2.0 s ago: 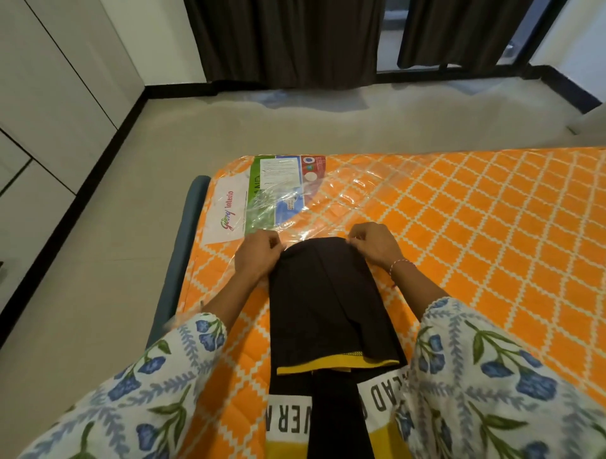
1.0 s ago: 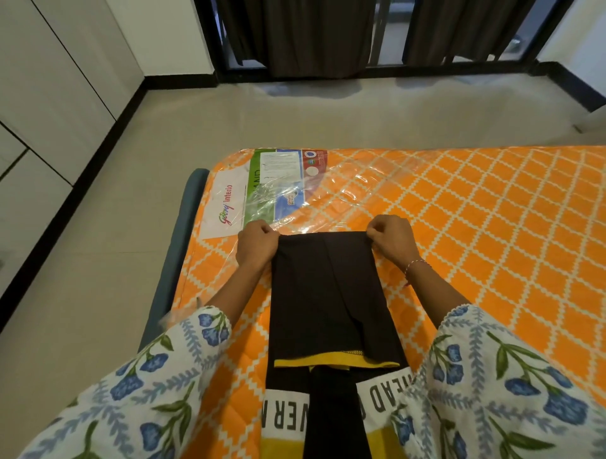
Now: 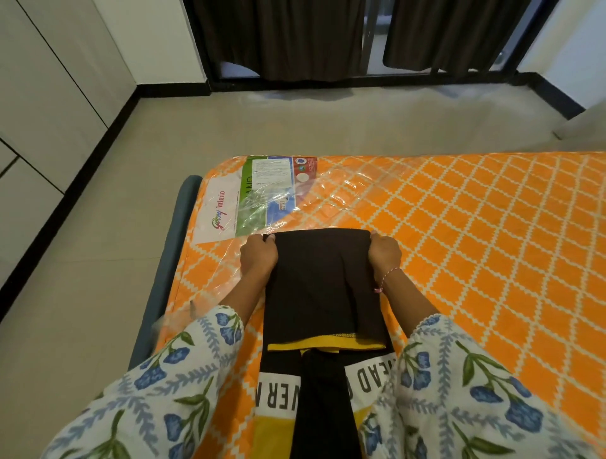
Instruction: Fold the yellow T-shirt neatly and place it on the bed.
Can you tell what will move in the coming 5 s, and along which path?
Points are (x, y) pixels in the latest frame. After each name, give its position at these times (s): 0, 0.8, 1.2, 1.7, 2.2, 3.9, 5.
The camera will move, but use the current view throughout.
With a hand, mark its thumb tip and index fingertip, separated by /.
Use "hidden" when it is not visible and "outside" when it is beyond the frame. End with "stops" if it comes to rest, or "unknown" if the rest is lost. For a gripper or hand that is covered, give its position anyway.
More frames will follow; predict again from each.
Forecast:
yellow and black T-shirt: (325, 353) (329, 380) (331, 387) (333, 390) (332, 403) (337, 380) (328, 329)
left hand: (271, 232)/(267, 245) (295, 282)/(289, 284) (270, 312)/(266, 304) (312, 343)/(296, 305) (279, 349)/(282, 334) (257, 344)/(275, 343) (266, 343)/(253, 322)
right hand: (375, 228)/(366, 249) (365, 291)/(370, 314) (382, 319)/(392, 338) (394, 325)/(391, 317) (385, 344)/(376, 324) (414, 338)/(397, 345) (400, 339)/(407, 323)

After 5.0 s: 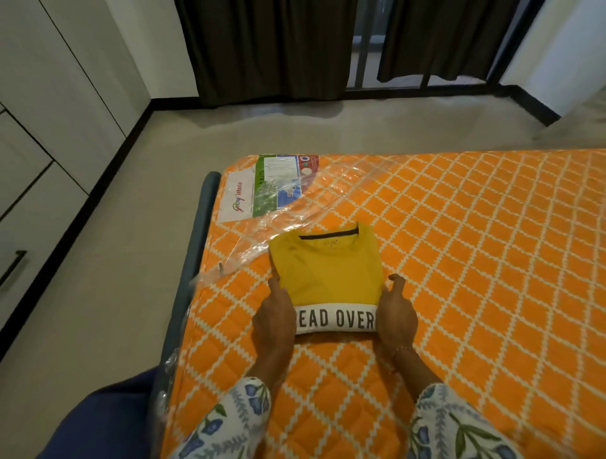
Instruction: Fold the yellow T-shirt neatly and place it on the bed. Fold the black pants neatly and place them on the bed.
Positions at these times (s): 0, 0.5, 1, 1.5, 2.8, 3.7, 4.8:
yellow and black T-shirt: (329, 281) (331, 278) (275, 190) (255, 165) hidden hidden hidden
black pants: hidden hidden hidden hidden hidden outside (467, 265)
left hand: (282, 289)/(271, 276) (301, 276)/(291, 280) (258, 205)/(252, 195) (232, 195)/(225, 190) outside outside (415, 106)/(423, 113)
right hand: (386, 288)/(392, 278) (359, 266)/(360, 272) (318, 197)/(320, 182) (298, 185)/(307, 179) outside outside (577, 122)/(510, 73)

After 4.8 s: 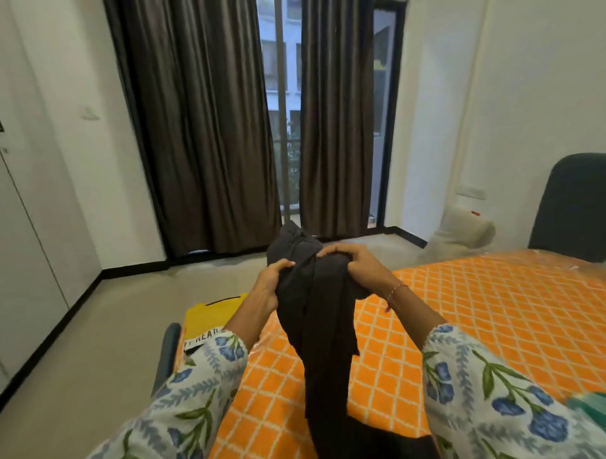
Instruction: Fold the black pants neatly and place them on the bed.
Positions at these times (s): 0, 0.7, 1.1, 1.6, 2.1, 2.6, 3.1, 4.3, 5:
black pants: (322, 326) (315, 275) (315, 327) (338, 310) (340, 312) (340, 324) (332, 322) (335, 277) (332, 279)
left hand: (296, 266)/(301, 268) (277, 268)/(277, 255) (287, 279)/(267, 283) (333, 255)/(331, 197) (319, 245)/(327, 229) (297, 269)/(299, 270) (263, 282)/(283, 245) (226, 207)/(224, 189) (324, 139)/(333, 152)
right hand: (348, 266)/(322, 254) (388, 194)/(371, 189) (328, 255)/(330, 247) (353, 199)/(342, 209) (373, 210)/(370, 213) (383, 221)/(372, 221) (346, 231)/(364, 209) (422, 180)/(418, 177) (322, 144)/(323, 153)

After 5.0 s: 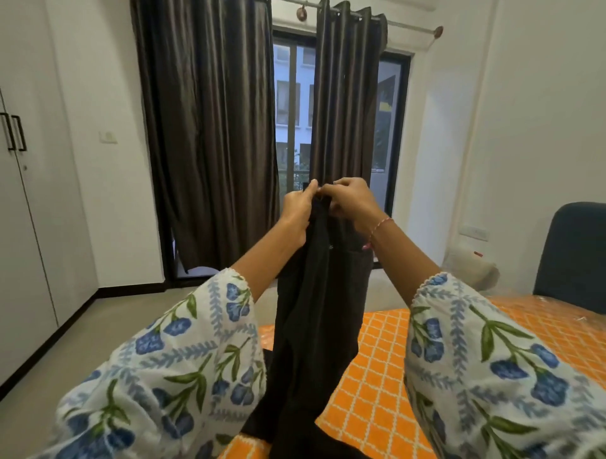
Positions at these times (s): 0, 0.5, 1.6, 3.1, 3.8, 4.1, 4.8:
black pants: (317, 322) (302, 307) (300, 325) (306, 310) (312, 306) (305, 318) (326, 315)
left hand: (319, 180)/(328, 193) (284, 182)/(289, 174) (255, 228)/(243, 212) (262, 206)/(232, 199) (266, 219)/(255, 204) (256, 205)/(271, 205) (287, 232)/(290, 220)
right hand: (317, 186)/(318, 194) (345, 243)/(343, 245) (361, 252)/(370, 244) (360, 229)/(395, 231) (384, 223)/(386, 220) (388, 221)/(391, 213) (391, 227)/(402, 202)

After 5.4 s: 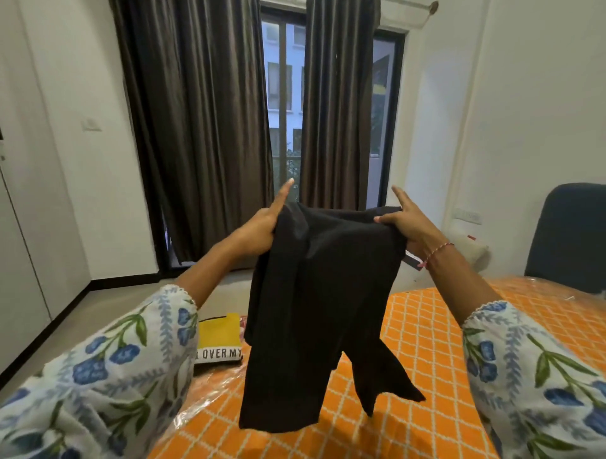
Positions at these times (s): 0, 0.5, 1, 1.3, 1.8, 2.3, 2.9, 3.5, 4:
black pants: (317, 308) (310, 289) (298, 303) (289, 316) (319, 326) (314, 315) (299, 331) (298, 319) (305, 314)
left hand: (294, 228)/(273, 178) (277, 186)/(262, 161) (280, 200)/(267, 183) (267, 215)/(258, 199) (247, 237)/(251, 226) (278, 206)/(262, 190) (275, 215)/(286, 206) (245, 223)/(249, 218) (263, 216)/(266, 197)
right hand: (376, 217)/(390, 187) (391, 208)/(395, 192) (393, 229)/(374, 236) (368, 243)/(365, 245) (364, 219)/(357, 227) (381, 215)/(373, 222) (373, 240)/(379, 244) (356, 219)/(361, 211) (371, 206)/(370, 207)

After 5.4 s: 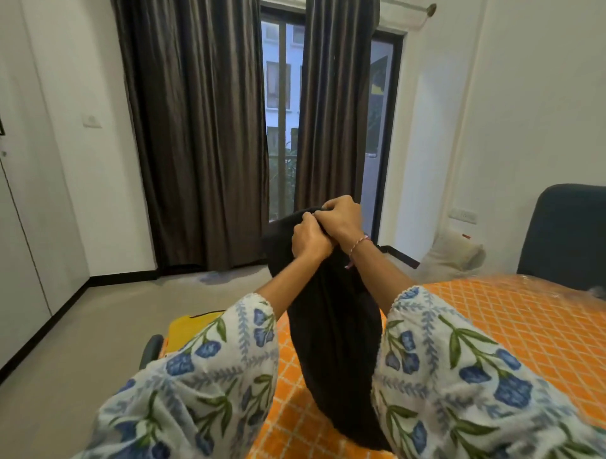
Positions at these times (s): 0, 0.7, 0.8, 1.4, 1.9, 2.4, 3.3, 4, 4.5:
black pants: (333, 331) (301, 324) (302, 319) (316, 309) (308, 302) (314, 402) (308, 383) (312, 392) (316, 407)
left hand: (325, 229)/(312, 221) (304, 219)/(306, 221) (292, 217)/(293, 218) (270, 232)/(275, 228) (269, 306)/(279, 293) outside (284, 328)/(284, 324) (293, 340)/(294, 337) (298, 393)/(295, 389)
right hand: (317, 213)/(317, 223) (357, 270)/(355, 264) (365, 265)/(366, 263) (350, 231)/(352, 227) (363, 295)/(350, 283) outside (327, 325)/(326, 320) (336, 334)/(333, 334) (337, 384)/(340, 382)

